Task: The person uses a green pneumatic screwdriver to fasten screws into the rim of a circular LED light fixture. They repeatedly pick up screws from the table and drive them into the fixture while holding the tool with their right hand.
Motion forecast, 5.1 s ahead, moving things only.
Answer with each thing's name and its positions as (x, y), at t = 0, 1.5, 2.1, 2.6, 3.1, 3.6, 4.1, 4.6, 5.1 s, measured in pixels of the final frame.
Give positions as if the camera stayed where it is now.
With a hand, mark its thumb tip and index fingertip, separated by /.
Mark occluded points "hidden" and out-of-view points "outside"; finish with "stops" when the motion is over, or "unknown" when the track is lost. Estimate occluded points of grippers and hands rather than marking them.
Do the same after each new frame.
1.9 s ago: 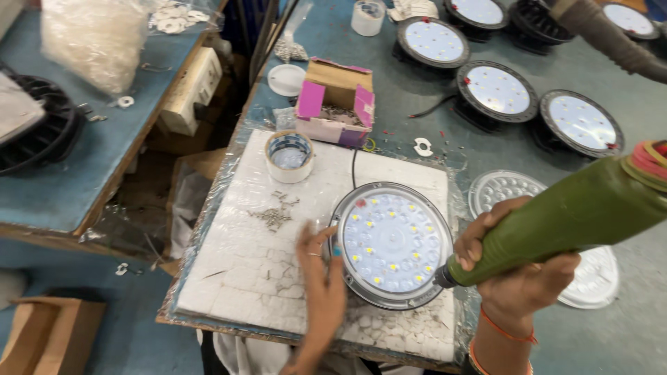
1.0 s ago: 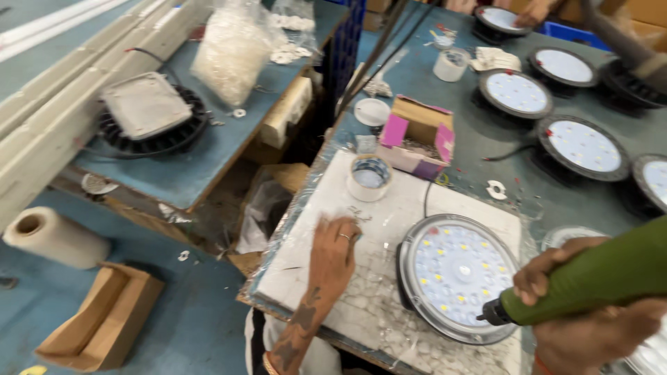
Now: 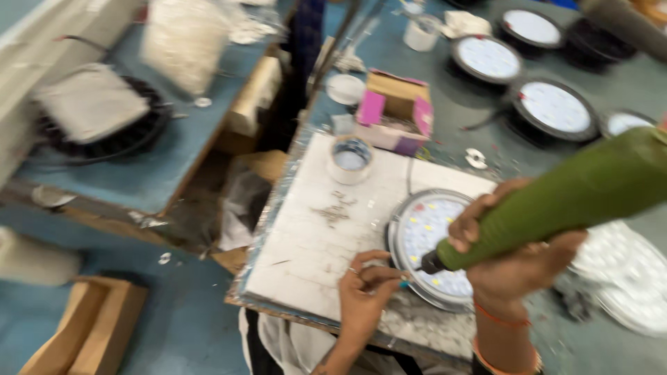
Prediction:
green pneumatic screwdriver: (558, 198) (535, 211) (525, 210) (523, 214) (512, 214) (525, 228) (648, 224) (652, 231) (608, 237)
round LED light fixture with clear lens and cable: (443, 248) (443, 248) (443, 248) (443, 248) (446, 233) (450, 228) (470, 237) (473, 245) (469, 245)
left hand: (398, 281)/(386, 256) (411, 284)/(389, 244) (411, 285)/(388, 246) (389, 252)/(375, 220) (405, 234)/(400, 220) (403, 235)/(400, 222) (401, 192)/(394, 187) (414, 222)/(404, 203) (416, 209)/(400, 187)
right hand: (594, 248)/(499, 216) (543, 251)/(470, 213) (522, 249)/(460, 213) (514, 250)/(460, 214) (508, 247)/(452, 215) (522, 260)/(457, 225) outside/(568, 223) outside/(573, 233) (646, 277)/(553, 240)

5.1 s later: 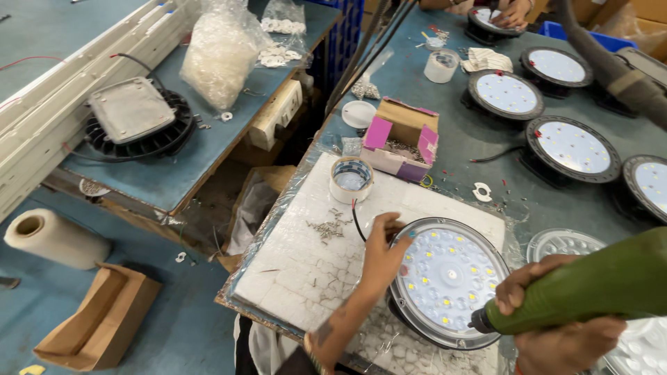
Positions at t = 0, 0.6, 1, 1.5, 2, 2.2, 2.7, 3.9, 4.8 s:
green pneumatic screwdriver: (589, 286) (580, 291) (583, 289) (603, 277) (593, 267) (588, 266) (607, 265) (563, 269) (557, 271)
round LED light fixture with clear lens and cable: (450, 279) (438, 268) (439, 259) stops
left hand: (408, 238)/(396, 216) (384, 257)/(379, 239) (301, 280)/(305, 266) (321, 285)/(321, 278) (377, 304)/(386, 301) (376, 302)/(384, 296) (381, 343)/(386, 328) (416, 325)/(406, 309) (430, 326)/(415, 281)
right hand: (619, 333)/(539, 284) (622, 339)/(538, 288) (626, 340)/(540, 284) (623, 334)/(529, 280) (610, 321)/(514, 264) (598, 317)/(507, 264) (610, 321)/(515, 263) (573, 324)/(484, 267) (555, 318)/(485, 265)

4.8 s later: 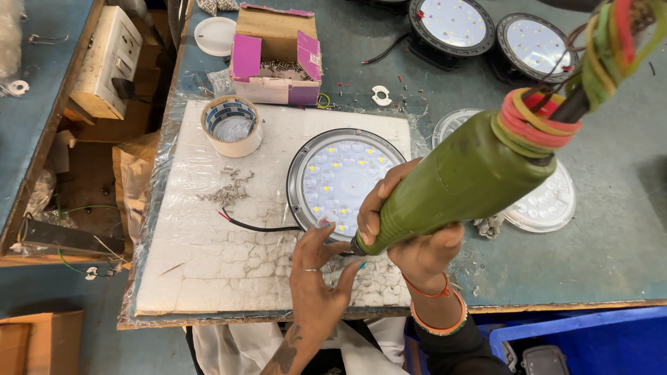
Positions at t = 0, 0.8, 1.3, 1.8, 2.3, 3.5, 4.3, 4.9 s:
green pneumatic screwdriver: (459, 179) (436, 179) (439, 184) (437, 184) (529, 180) (489, 184) (579, 105) (607, 90)
left hand: (358, 262)/(330, 226) (350, 259)/(328, 225) (350, 257)/(346, 230) (342, 250)/(345, 226) (325, 258)/(329, 236) (284, 294)/(276, 291) (253, 205)/(251, 194) (249, 205)/(248, 199)
right hand: (465, 237)/(390, 192) (436, 233)/(376, 189) (444, 233)/(380, 191) (435, 228)/(376, 194) (610, 228)/(480, 178) (563, 225)/(466, 185) (612, 168)/(492, 137) (642, 134)/(519, 114)

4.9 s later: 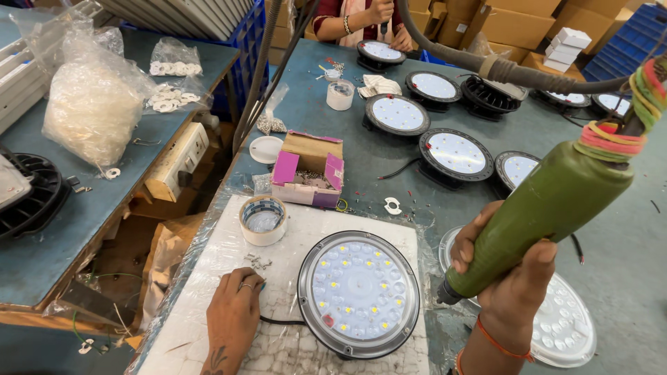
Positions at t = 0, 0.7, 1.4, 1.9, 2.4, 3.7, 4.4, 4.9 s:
green pneumatic screwdriver: (537, 217) (546, 215) (545, 214) (526, 210) (479, 229) (462, 223) (445, 229) (446, 232)
small metal screw: hidden hidden hidden (318, 313) (358, 330) (352, 330) (350, 329) (356, 322)
left hand: (259, 286)/(259, 281) (262, 287)/(266, 276) (267, 289)/(263, 283) (305, 319)/(304, 304) (347, 336)/(337, 319) (342, 338)/(335, 321) (347, 336)/(338, 321) (356, 329)/(347, 309)
right hand: (560, 254)/(481, 227) (565, 258)/(487, 224) (561, 258)/(486, 227) (550, 259)/(463, 232) (514, 282)/(407, 259) (491, 267)/(399, 243) (472, 276)/(383, 258) (473, 275)/(390, 250)

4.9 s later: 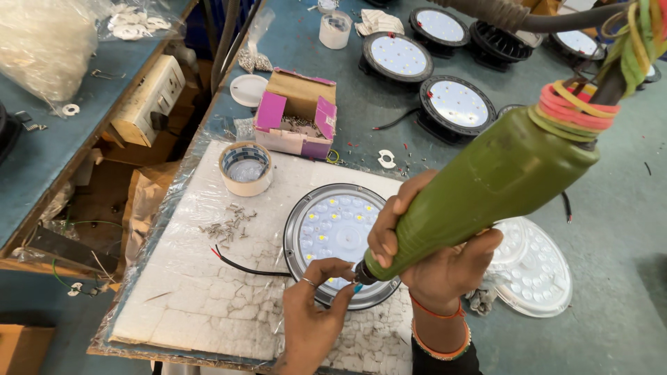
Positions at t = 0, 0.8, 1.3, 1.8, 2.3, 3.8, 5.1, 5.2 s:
green pneumatic screwdriver: (479, 191) (448, 197) (423, 216) (415, 220) (413, 221) (424, 235) (440, 245) (445, 256)
left hand: (354, 286)/(345, 266) (359, 341)/(334, 274) (348, 344)/(311, 262) (346, 345)/(319, 272) (337, 321)/(318, 277) (310, 286)/(330, 260) (323, 272)/(341, 249) (324, 275)/(341, 246)
right hand: (512, 241)/(405, 207) (470, 242)/(387, 212) (430, 258)/(373, 221) (410, 267)/(367, 226) (407, 266)/(365, 227) (411, 274)/(367, 240) (434, 295)/(389, 243) (433, 311)/(388, 249)

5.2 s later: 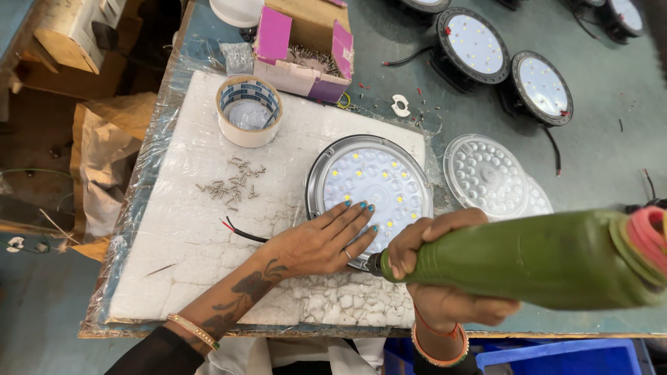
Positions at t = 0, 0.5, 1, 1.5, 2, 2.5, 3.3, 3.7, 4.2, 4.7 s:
green pneumatic screwdriver: (526, 258) (527, 256) (538, 238) (646, 264) (618, 263) (591, 260) (623, 261) (626, 256) (538, 264) (547, 264)
round LED light fixture with clear lens and cable: (370, 202) (370, 202) (371, 210) (374, 229) (378, 226) (385, 231) stops
left hand: (350, 254)/(369, 224) (354, 266)/(370, 224) (363, 267)/(372, 228) (384, 275)/(384, 229) (355, 180)/(347, 153) (246, 213)/(249, 201) (252, 237)/(250, 229) (278, 269)/(285, 253) (274, 367)/(288, 352) (266, 356)/(271, 354)
right hand: (528, 323)/(440, 237) (525, 323)/(441, 235) (553, 293)/(461, 227) outside/(544, 248) (636, 340)/(510, 253) (620, 327)/(511, 245) (643, 347)/(503, 252) (654, 349)/(505, 249) (640, 338)/(503, 260) (640, 337)/(504, 264)

